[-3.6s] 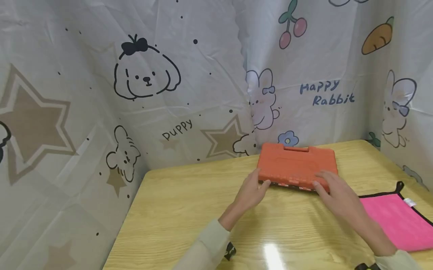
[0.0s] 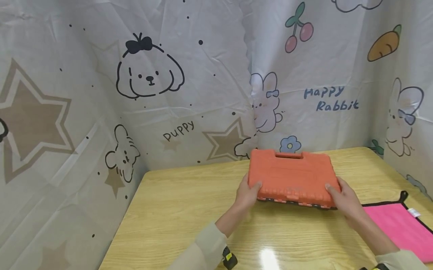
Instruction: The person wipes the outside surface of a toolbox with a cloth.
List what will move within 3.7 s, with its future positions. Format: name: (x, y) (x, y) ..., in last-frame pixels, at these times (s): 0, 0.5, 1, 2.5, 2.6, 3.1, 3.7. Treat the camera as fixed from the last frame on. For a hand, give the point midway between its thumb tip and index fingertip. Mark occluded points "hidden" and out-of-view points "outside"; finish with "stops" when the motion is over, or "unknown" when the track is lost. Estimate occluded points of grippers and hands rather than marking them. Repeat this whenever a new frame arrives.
orange plastic toolbox: (293, 178) (289, 185) (285, 193) (280, 216) stops
left hand: (250, 174) (246, 183) (240, 192) (234, 222) (234, 222) (234, 223) (228, 201)

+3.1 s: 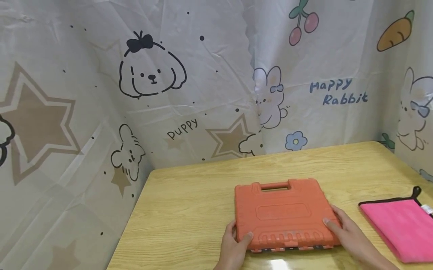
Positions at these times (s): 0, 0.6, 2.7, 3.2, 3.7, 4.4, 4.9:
pink cloth with black trim: (403, 227) (403, 227) hidden (368, 196) (318, 187) (283, 184) (261, 189)
left hand: (239, 220) (233, 199) unknown

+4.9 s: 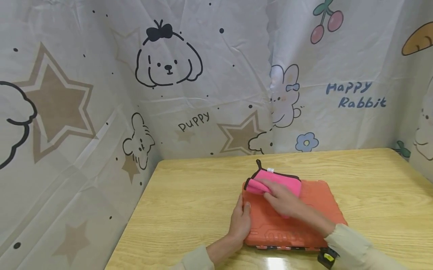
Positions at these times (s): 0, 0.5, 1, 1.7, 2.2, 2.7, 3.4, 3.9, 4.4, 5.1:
pink cloth with black trim: (275, 187) (271, 190) (270, 193) (274, 205) (277, 220) (290, 215) (310, 171) (302, 188) (299, 197) (301, 212)
right hand: (252, 184) (248, 194) (249, 199) (254, 214) (260, 231) (275, 205) (306, 160) (279, 185) (277, 203) (280, 220)

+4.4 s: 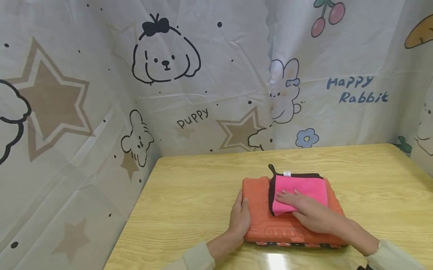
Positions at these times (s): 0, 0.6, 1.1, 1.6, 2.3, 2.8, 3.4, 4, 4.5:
pink cloth with black trim: (299, 194) (301, 209) (304, 222) (324, 206) (328, 173) (324, 186) (331, 204) (339, 222) (340, 200)
right hand: (276, 200) (280, 217) (289, 227) (313, 190) (324, 162) (303, 188) (308, 209) (315, 229) (330, 180)

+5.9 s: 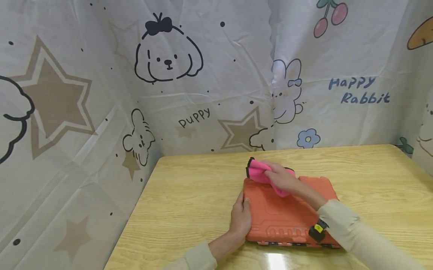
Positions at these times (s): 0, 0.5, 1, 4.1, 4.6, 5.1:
pink cloth with black trim: (269, 175) (267, 181) (268, 179) (343, 187) (347, 194) (354, 208)
right hand: (253, 167) (250, 179) (254, 176) (324, 182) (328, 187) (334, 197)

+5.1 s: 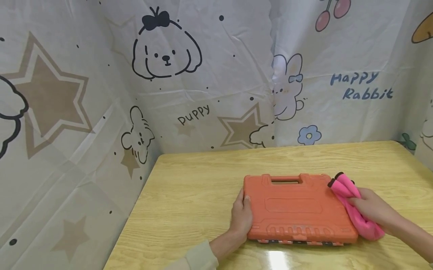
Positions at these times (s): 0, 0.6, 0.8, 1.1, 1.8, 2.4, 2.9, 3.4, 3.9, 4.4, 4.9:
pink cloth with black trim: (356, 206) (366, 226) (370, 233) (357, 228) (324, 217) (281, 227) (279, 234) (280, 233) (288, 235) (305, 237) (317, 238)

